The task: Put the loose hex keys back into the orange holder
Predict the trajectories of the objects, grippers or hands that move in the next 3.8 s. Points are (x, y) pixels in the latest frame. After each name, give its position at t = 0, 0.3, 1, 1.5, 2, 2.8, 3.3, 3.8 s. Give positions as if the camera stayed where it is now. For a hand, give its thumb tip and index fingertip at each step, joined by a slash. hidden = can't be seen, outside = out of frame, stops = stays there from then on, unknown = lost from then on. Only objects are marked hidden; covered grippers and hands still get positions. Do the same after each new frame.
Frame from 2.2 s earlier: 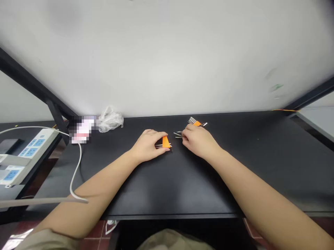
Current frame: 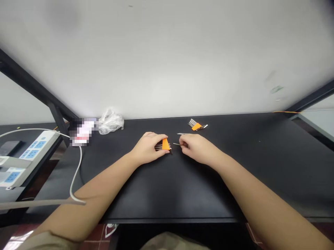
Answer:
thin silver hex key: (182, 134) (182, 134) (182, 134) (182, 134) (181, 134) (182, 140) (173, 143) (174, 142)
left hand: (168, 153)/(168, 138) (170, 153)/(169, 139) (170, 158)/(172, 144) (169, 154)/(173, 144) (169, 153)/(172, 145) (168, 153)/(171, 139) stops
right hand: (186, 147)/(186, 149) (182, 145)/(180, 148) (180, 147)/(175, 151) (188, 137)/(185, 136) (188, 137)/(187, 137) (190, 145)/(190, 146) (183, 145)/(177, 147) (183, 143)/(176, 145)

